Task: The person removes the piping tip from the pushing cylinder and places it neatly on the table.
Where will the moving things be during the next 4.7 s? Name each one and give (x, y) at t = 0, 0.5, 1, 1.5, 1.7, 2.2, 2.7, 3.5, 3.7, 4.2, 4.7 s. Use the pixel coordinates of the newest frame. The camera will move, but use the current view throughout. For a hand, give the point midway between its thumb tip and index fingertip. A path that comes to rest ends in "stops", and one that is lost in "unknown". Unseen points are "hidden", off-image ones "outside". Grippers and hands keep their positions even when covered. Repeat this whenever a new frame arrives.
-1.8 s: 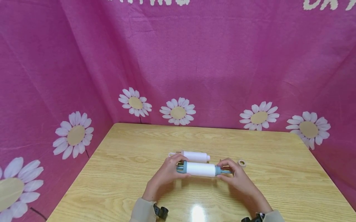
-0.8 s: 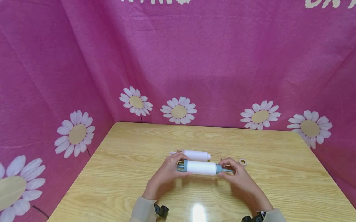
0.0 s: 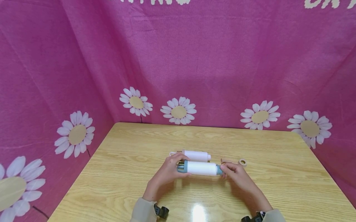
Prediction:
blue screw ring: (220, 170) (218, 169) (220, 167) (220, 168) (220, 168) (219, 168) (219, 169) (213, 167) (210, 168) (205, 169) (204, 168)
blue piping tip: (226, 171) (226, 171) (228, 170) (227, 171) (227, 171) (227, 172) (227, 172) (220, 171) (216, 170) (212, 171) (209, 169)
left hand: (192, 165) (191, 165) (190, 165) (189, 168) (189, 169) (188, 170) (188, 168) (196, 163) (200, 165) (205, 167) (203, 166)
right hand: (221, 166) (218, 166) (221, 165) (221, 165) (221, 166) (220, 166) (220, 166) (214, 166) (211, 166) (206, 167) (211, 165)

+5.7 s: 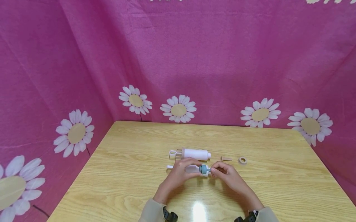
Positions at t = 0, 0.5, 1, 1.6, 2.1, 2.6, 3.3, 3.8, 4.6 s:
blue screw ring: (204, 169) (205, 170) (204, 169) (208, 169) (215, 169) (224, 169) (235, 170) (243, 171) (250, 172)
blue piping tip: (209, 170) (209, 171) (210, 171) (201, 168) (198, 166) (200, 166) (207, 167) (213, 168) (221, 169)
left hand: (203, 167) (204, 168) (204, 167) (201, 166) (199, 164) (200, 164) (207, 165) (213, 166) (221, 167)
right hand: (212, 168) (211, 168) (206, 166) (209, 166) (216, 166) (225, 166) (235, 167) (242, 168) (249, 169)

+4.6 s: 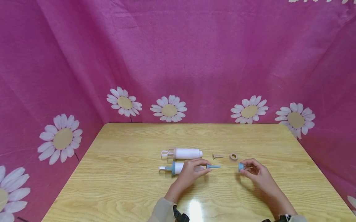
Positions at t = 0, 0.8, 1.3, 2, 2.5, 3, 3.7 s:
blue piping tip: (212, 166) (216, 168) (219, 170) (222, 171) stops
left hand: (212, 165) (215, 167) (219, 169) (222, 170) stops

